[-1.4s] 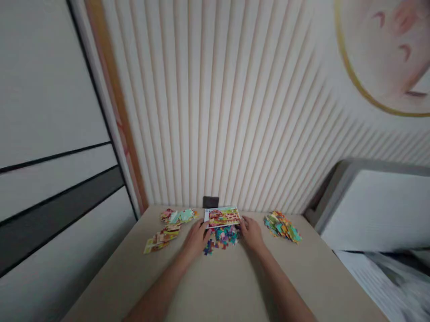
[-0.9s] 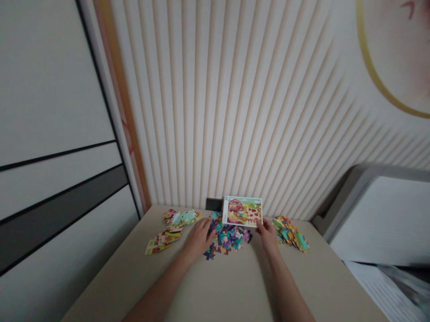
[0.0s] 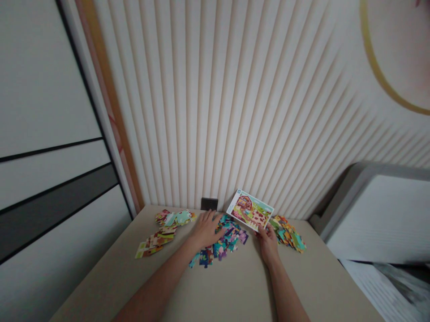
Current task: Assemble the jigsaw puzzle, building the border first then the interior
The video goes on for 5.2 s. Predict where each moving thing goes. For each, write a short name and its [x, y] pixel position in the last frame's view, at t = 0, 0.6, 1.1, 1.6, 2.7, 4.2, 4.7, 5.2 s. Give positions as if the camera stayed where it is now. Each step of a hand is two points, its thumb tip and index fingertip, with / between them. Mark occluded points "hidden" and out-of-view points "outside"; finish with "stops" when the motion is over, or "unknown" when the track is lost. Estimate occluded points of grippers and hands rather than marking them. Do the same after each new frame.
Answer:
puzzle reference picture cards: [250, 210] [247, 212] [225, 211] [219, 212] stops
pile of blue and teal puzzle pieces: [220, 241] [223, 247] [214, 268] [212, 268] [212, 285] [214, 273] [219, 285] [219, 292]
left hand: [224, 229]/[223, 216] [231, 239]/[235, 227] [228, 265]/[233, 245] [213, 236]/[215, 226] [212, 257]/[215, 243] [206, 293]/[215, 262] [207, 296]/[215, 267] [196, 266]/[200, 265]
right hand: [259, 226]/[261, 223] [259, 227]/[260, 223] [238, 218]/[239, 217] [233, 218]/[234, 218] [226, 256]/[227, 240] [230, 311]/[229, 274] [239, 293]/[234, 265] [234, 219]/[234, 221]

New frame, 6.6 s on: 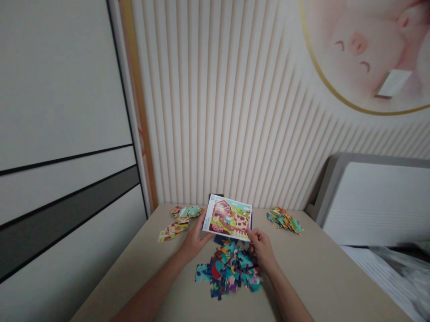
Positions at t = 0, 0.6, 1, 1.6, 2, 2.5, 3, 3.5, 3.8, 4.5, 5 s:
puzzle reference picture cards: [228, 218] [221, 219] [223, 215] [226, 217] [225, 224] [226, 228] [226, 224] [225, 229] [226, 225] [227, 200] [226, 201]
left hand: [212, 232]/[205, 211] [202, 231]/[204, 223] [207, 237]/[210, 227] [208, 231]/[209, 223] [203, 227]/[208, 225] [207, 230]/[206, 220] [203, 229]/[203, 223] [204, 229]/[203, 223] [210, 233]/[213, 232] [203, 234]/[207, 235] [204, 235]/[208, 235]
right hand: [248, 229]/[250, 241] [247, 230]/[242, 224] [246, 232]/[242, 234] [249, 230]/[249, 239] [249, 229]/[250, 223] [249, 229]/[247, 229] [248, 230]/[248, 231] [245, 232]/[245, 233] [245, 231]/[246, 223] [237, 205]/[239, 205] [238, 208]/[238, 205]

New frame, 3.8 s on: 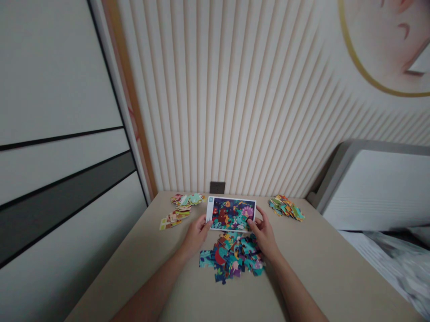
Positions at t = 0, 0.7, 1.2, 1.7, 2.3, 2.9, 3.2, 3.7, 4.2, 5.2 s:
puzzle reference picture cards: [231, 215] [230, 188] stops
left hand: [214, 222]/[215, 220] [206, 222]/[210, 223] [206, 223]/[210, 223] [207, 225]/[211, 224] [215, 232]/[222, 224] [216, 232]/[219, 220] [216, 232]/[218, 217] [214, 228]/[219, 212] [212, 226]/[218, 220] [211, 227]/[216, 225]
right hand: [250, 221]/[250, 212] [239, 193]/[241, 193] [239, 196]/[240, 193] unknown

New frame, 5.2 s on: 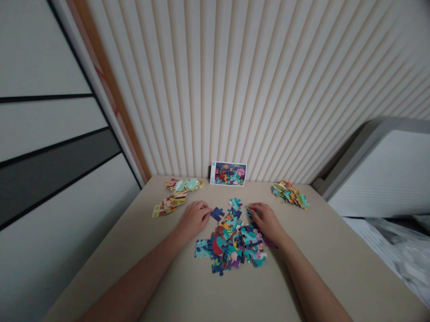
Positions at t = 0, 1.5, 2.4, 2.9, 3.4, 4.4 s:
navy corner puzzle piece: [217, 214] [213, 208] [213, 203] stops
left hand: [209, 215]/[214, 213] [210, 213]/[213, 210] [207, 212]/[213, 204] [207, 212]/[211, 206] [217, 221]/[220, 213] [225, 257]/[231, 239]
right hand: [252, 211]/[248, 209] [252, 211]/[247, 209] [251, 248]/[242, 218] [247, 241]/[241, 225] [243, 237]/[239, 227] [244, 218]/[242, 219]

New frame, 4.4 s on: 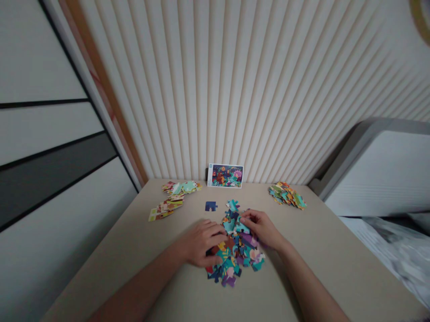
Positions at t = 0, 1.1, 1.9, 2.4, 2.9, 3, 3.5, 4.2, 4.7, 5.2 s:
purple puzzle piece: [249, 240] [253, 230] [228, 222] [269, 210] [265, 218] stops
light teal puzzle piece: hidden hidden hidden hidden hidden hidden [215, 224] [212, 215] stops
blue patterned puzzle piece: hidden hidden hidden hidden hidden hidden [248, 213] [249, 213] [251, 206] [263, 208]
left hand: [222, 260]/[228, 241] [209, 214]/[211, 201] [224, 229]/[226, 223] [225, 243]/[234, 236] [218, 232]/[218, 230] [216, 230]/[217, 225] [218, 232]/[219, 218] [213, 219]/[214, 206] stops
right hand: [241, 219]/[239, 221] [250, 235]/[253, 232] [233, 222]/[233, 218] [271, 205]/[270, 204] [267, 212]/[266, 207] [263, 212]/[262, 204] [250, 219]/[249, 211] [251, 218]/[251, 209] [256, 208]/[257, 209] [268, 203]/[266, 204]

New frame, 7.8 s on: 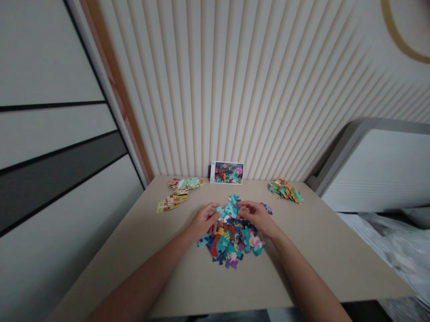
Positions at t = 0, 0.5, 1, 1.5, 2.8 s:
dark blue and teal puzzle piece: hidden hidden [248, 222] [250, 216] [239, 209]
right hand: [239, 212]/[236, 205] [235, 215]/[232, 209] [252, 219]/[252, 217] [250, 217]/[251, 214] [241, 204]/[239, 203]

